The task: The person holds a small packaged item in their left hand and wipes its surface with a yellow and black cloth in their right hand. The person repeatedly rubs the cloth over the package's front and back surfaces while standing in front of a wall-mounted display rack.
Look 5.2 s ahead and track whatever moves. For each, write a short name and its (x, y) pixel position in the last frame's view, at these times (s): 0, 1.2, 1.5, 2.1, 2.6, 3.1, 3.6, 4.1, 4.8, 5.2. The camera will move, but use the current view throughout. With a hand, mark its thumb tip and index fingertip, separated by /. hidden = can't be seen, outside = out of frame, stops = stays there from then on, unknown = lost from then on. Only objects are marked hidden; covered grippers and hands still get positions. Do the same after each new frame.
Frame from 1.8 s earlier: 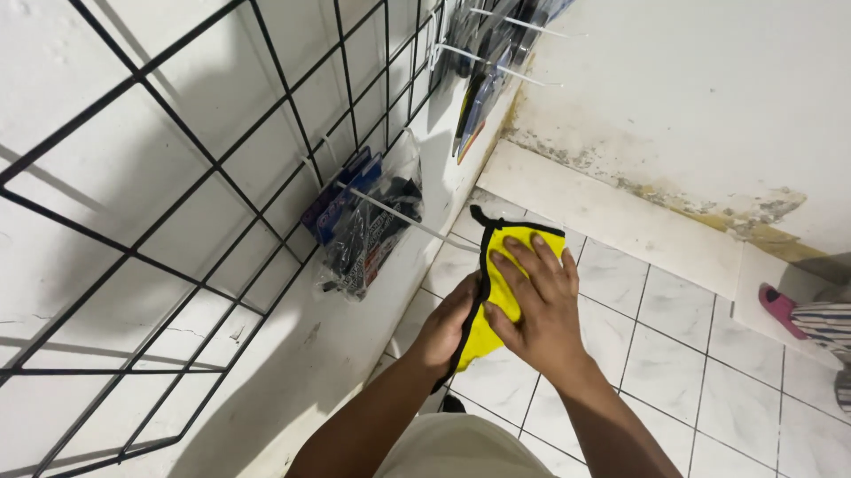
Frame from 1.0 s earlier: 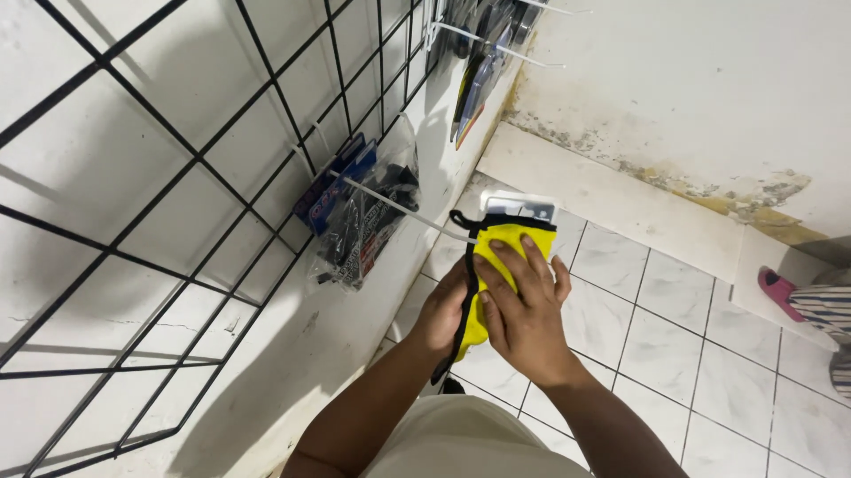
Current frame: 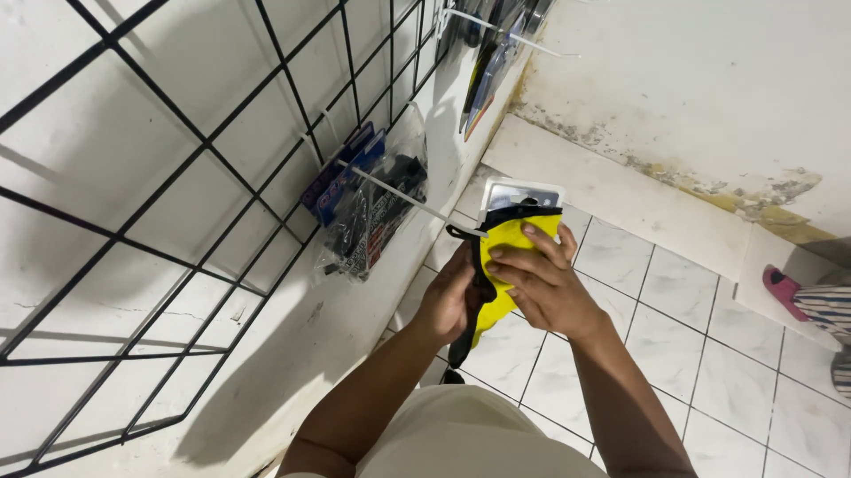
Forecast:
yellow and black cloth: (505, 263) (501, 268) (503, 267) (501, 269) (511, 270) (509, 263) (509, 262) (521, 271) (524, 286) (530, 289)
blue light bulb blister pack: (516, 231) (515, 232) (520, 234) (503, 220) (508, 221) (514, 208) (509, 212) (509, 215) (522, 233) (528, 236)
left hand: (468, 261)/(485, 240) (466, 260)/(487, 245) (474, 258)/(494, 239) (462, 248)/(475, 241) (470, 248)/(481, 242) (480, 234)/(491, 222) (473, 239)/(486, 225) (472, 251)/(483, 236) (486, 265)/(500, 246) (488, 265)/(504, 252)
right hand: (506, 289)/(487, 271) (491, 273)/(493, 237) (495, 261)/(505, 217) (511, 283)/(509, 241) (520, 273)/(519, 227) (497, 268)/(529, 219) (496, 265)/(522, 222) (502, 267)/(524, 254) (497, 283)/(534, 264) (509, 287)/(540, 267)

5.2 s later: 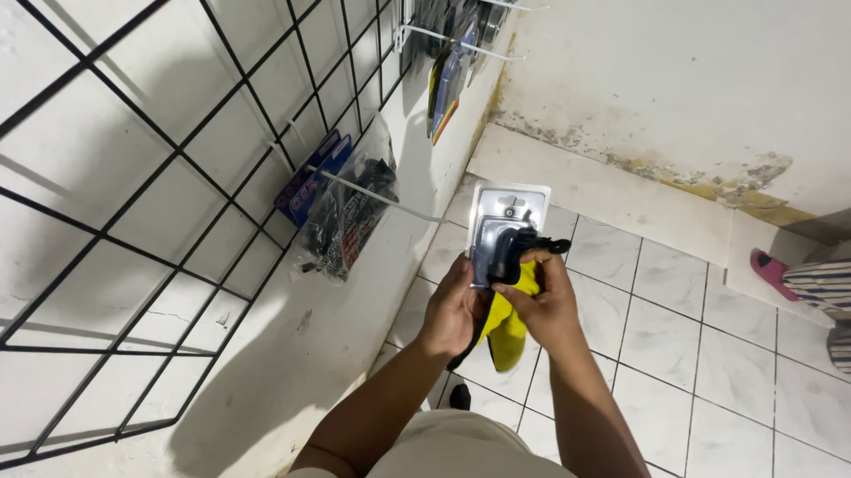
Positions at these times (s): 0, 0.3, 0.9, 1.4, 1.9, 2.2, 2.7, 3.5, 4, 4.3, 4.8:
yellow and black cloth: (513, 289) (511, 287) (503, 294) (487, 288) (497, 294) (511, 279) (496, 286) (498, 260) (496, 261) (490, 252) (485, 258)
blue light bulb blister pack: (507, 238) (507, 240) (496, 237) (470, 243) (480, 238) (491, 237) (481, 221) (499, 227) stops
left hand: (470, 269)/(485, 255) (477, 270)/(494, 252) (458, 266)/(477, 253) (433, 265)/(455, 253) (438, 265)/(457, 254) (453, 266)/(472, 246) (444, 244)/(467, 224) (460, 253)/(475, 250) (462, 258)/(478, 229) (469, 258)/(479, 232) (460, 251)/(475, 237)
right hand: (494, 289)/(522, 268) (483, 287)/(526, 267) (489, 289)/(515, 260) (471, 293)/(496, 260) (490, 283)/(501, 264) (504, 260)/(508, 251) (500, 282)/(496, 251) (474, 271)/(515, 218) (482, 268)/(519, 218) (471, 272)/(499, 215) (458, 288)/(481, 234)

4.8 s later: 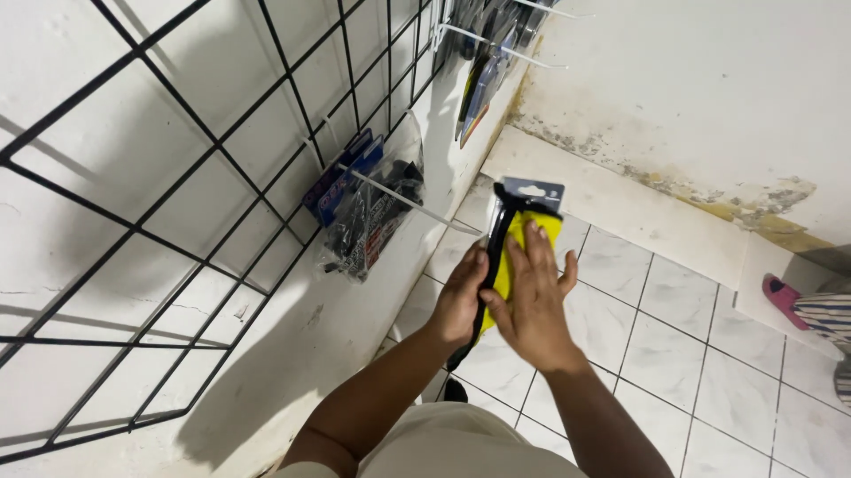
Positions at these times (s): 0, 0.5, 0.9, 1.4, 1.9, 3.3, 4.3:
yellow and black cloth: (508, 262) (513, 270) (519, 265) (520, 259) (521, 259) (520, 275) (508, 275)
right hand: (478, 290)/(506, 237) (470, 313)/(491, 261) (482, 286)/(508, 232) (506, 262)/(513, 216) (514, 264)/(540, 201) (507, 281)/(546, 231) (504, 285)/(492, 264)

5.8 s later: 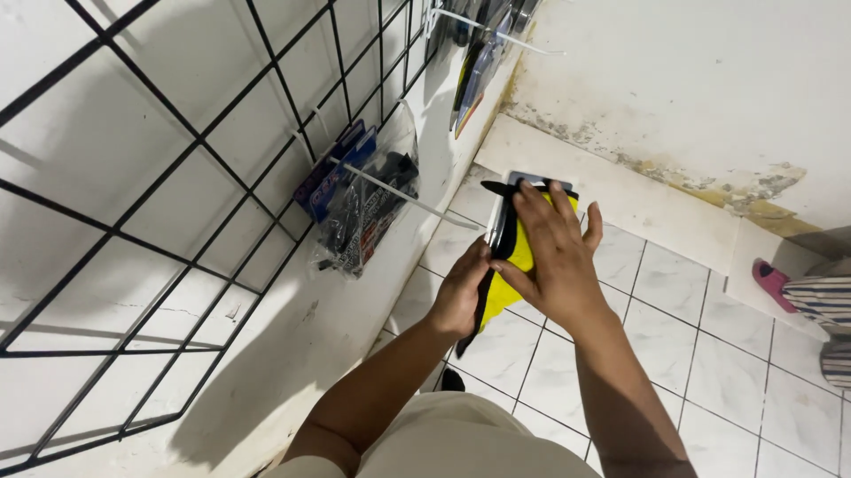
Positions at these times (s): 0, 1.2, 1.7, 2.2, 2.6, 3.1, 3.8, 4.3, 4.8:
yellow and black cloth: (515, 259) (504, 270) (507, 263) (496, 273) (508, 261) (495, 273) (510, 270) (507, 272) (509, 277)
blue light bulb blister pack: (529, 224) (526, 223) (521, 228) (504, 213) (527, 225) (507, 209) (523, 220) (513, 214) (509, 211)
left hand: (483, 258)/(496, 246) (476, 251)/(493, 234) (481, 259)/(491, 246) (472, 235)/(482, 226) (482, 248)/(491, 253) (464, 232)/(476, 233) (486, 248)/(497, 242) (474, 236)/(490, 224) (476, 236)/(490, 230)
right hand: (486, 263)/(516, 194) (493, 274)/(483, 248) (480, 252)/(494, 206) (495, 275)/(520, 230) (478, 260)/(500, 203) (483, 284)/(471, 265) (493, 300)/(484, 264) (492, 293)/(487, 262) (504, 288)/(493, 258)

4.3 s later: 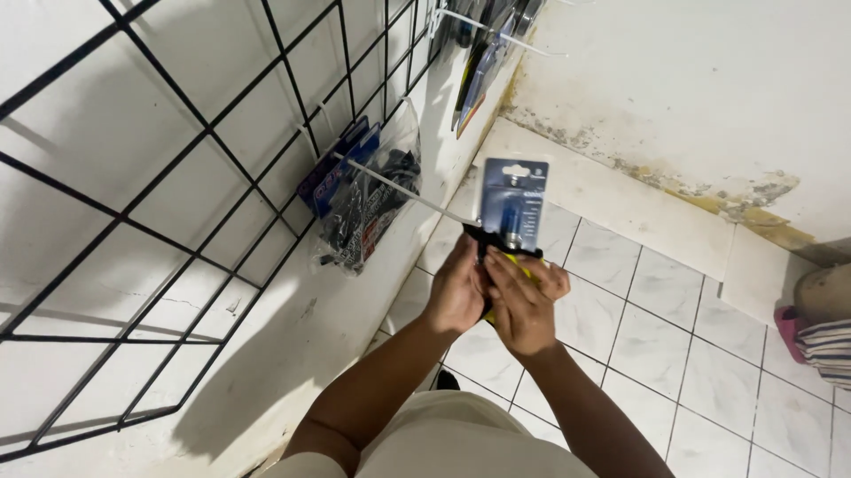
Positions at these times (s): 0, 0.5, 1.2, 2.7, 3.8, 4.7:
yellow and black cloth: (505, 271) (507, 276) (559, 294) (538, 290) (571, 265) (547, 268)
blue light bulb blister pack: (512, 214) (508, 210) (500, 216) (497, 212) (521, 237) (521, 235)
left hand: (473, 235)/(489, 223) (475, 235)/(489, 229) (452, 240)/(475, 227) (451, 237)/(470, 224) (469, 262)/(493, 239) (478, 256)/(501, 231)
right hand: (490, 292)/(485, 260) (502, 286)/(491, 257) (628, 253)/(604, 247) (578, 259)/(566, 254) (630, 235)/(603, 215) (550, 239)/(552, 213)

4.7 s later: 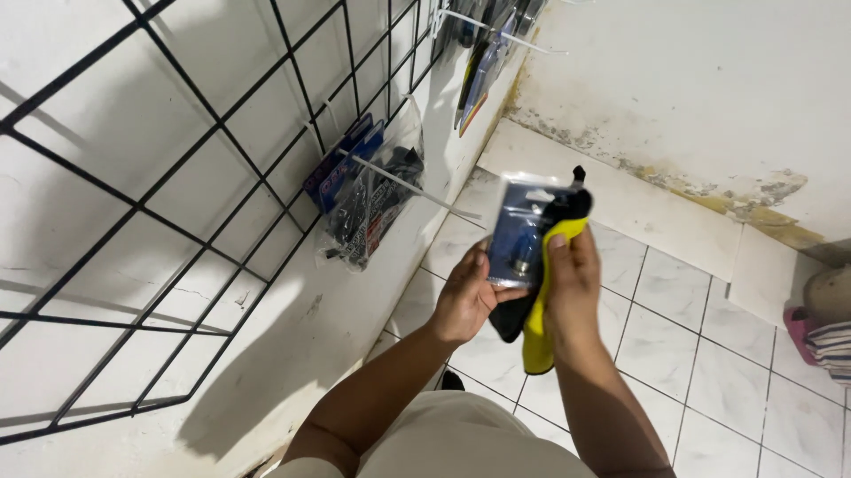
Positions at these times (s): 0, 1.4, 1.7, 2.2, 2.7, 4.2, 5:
yellow and black cloth: (552, 266) (512, 266) (503, 254) (510, 274) (524, 282) (500, 276) (516, 273)
blue light bulb blister pack: (525, 232) (525, 219) (521, 215) (519, 214) (536, 235) (524, 230) (526, 216)
left hand: (482, 253)/(506, 229) (482, 242)/(499, 228) (482, 240)/(496, 223) (472, 241)/(492, 225) (483, 258)/(502, 251) (487, 258)/(500, 236) (513, 267)/(500, 228)
right hand: (555, 237)/(557, 211) (487, 258)/(484, 222) (490, 266)/(490, 225) (492, 272)/(484, 239) (495, 263)/(483, 232) (492, 252)/(479, 218) (527, 253)/(568, 196)

